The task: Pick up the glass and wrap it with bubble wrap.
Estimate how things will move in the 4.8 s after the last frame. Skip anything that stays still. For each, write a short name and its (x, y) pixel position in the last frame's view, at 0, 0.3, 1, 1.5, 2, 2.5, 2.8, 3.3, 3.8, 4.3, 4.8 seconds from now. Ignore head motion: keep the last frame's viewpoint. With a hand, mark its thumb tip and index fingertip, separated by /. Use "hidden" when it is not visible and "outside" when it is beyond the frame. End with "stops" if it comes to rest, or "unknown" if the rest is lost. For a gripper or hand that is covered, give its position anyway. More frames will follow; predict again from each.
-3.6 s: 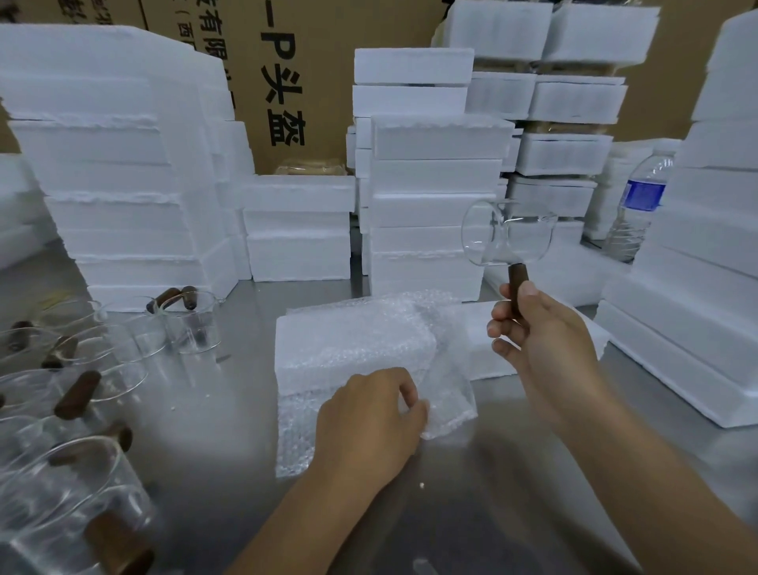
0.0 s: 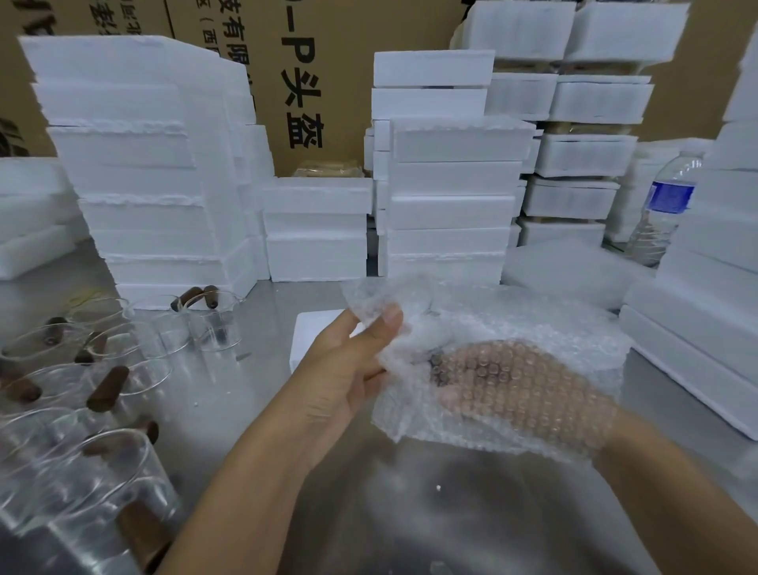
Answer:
glass cup with wooden handle: hidden (388, 325) (397, 337) (393, 334) (412, 341) (433, 364) (462, 389) (448, 381) (449, 375) (418, 348) (444, 375)
bubble wrap bag: (491, 362) (456, 319) (436, 271) (412, 268) (448, 287) (445, 326) (474, 365) (461, 349) (456, 363) (428, 341) (450, 371)
left hand: (423, 327)/(416, 305) (372, 297)/(391, 289) (376, 308)/(388, 295) (361, 297)/(385, 285) (424, 326)/(398, 287) (470, 365)/(439, 306) (496, 420)/(479, 327) (487, 393)/(443, 356) (490, 421)/(461, 308) (471, 377)/(416, 345) (491, 420)/(460, 392)

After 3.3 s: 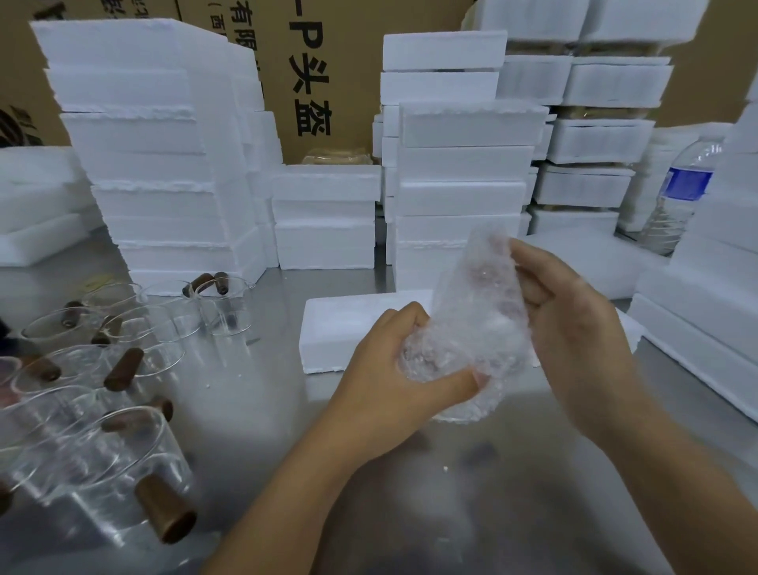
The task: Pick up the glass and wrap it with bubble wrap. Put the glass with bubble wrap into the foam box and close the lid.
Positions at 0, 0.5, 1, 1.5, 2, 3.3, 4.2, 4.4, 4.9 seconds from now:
glass cup with wooden handle: (456, 365) (457, 359) (427, 331) (452, 360) (515, 296) (483, 338) stops
bubble wrap bag: (470, 332) (464, 347) (436, 325) (458, 357) (521, 294) (492, 338) stops
white foam box base: (566, 328) (566, 328) (566, 328) (566, 328) (566, 328) (518, 374) (528, 374) (522, 370) (472, 382)
white foam box lid: (370, 331) (370, 331) (370, 331) (370, 331) (370, 331) (370, 331) (354, 325) (349, 290) (366, 288)
left hand: (495, 375)/(452, 339) (498, 403)/(470, 291) (480, 359)/(425, 327) (499, 402)/(468, 375) (551, 398)/(525, 334) (475, 378)/(482, 363) (332, 315)/(272, 304) (342, 292)/(272, 242) (370, 289)/(414, 233)
right hand: (549, 275)/(475, 248) (455, 349)/(471, 291) (498, 274)/(477, 269) (482, 316)/(475, 335) (589, 282)/(576, 292) (521, 322)/(520, 328) (584, 339)/(574, 333) (581, 333)/(578, 313) (549, 298)/(532, 293)

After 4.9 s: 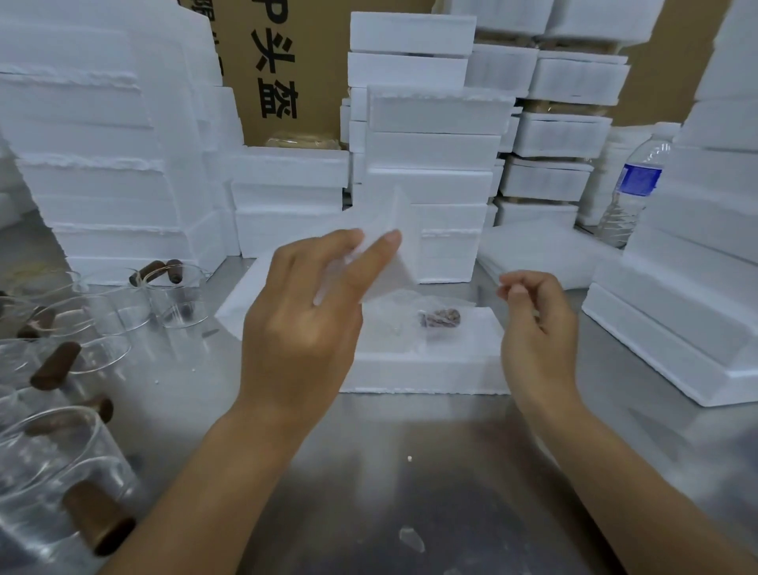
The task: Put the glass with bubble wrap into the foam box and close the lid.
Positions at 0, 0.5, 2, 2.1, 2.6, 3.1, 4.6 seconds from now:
white foam box base: (420, 353) (420, 353) (420, 353) (420, 353) (430, 370) (430, 372) (434, 303)
white foam box lid: (326, 273) (363, 284) (429, 306) (429, 308) (430, 312) (431, 317) (435, 261)
left hand: (334, 276)/(378, 216) (436, 324)/(454, 326) (341, 293)/(358, 299) (341, 296)/(357, 302) (346, 300)/(353, 265) (345, 303)/(350, 272) (370, 256)/(370, 271)
right hand: (513, 286)/(497, 281) (457, 289)/(457, 276) (503, 291)/(479, 279) (502, 290)/(475, 269) (499, 295)/(474, 285) (494, 288)/(473, 278) (479, 253)/(484, 262)

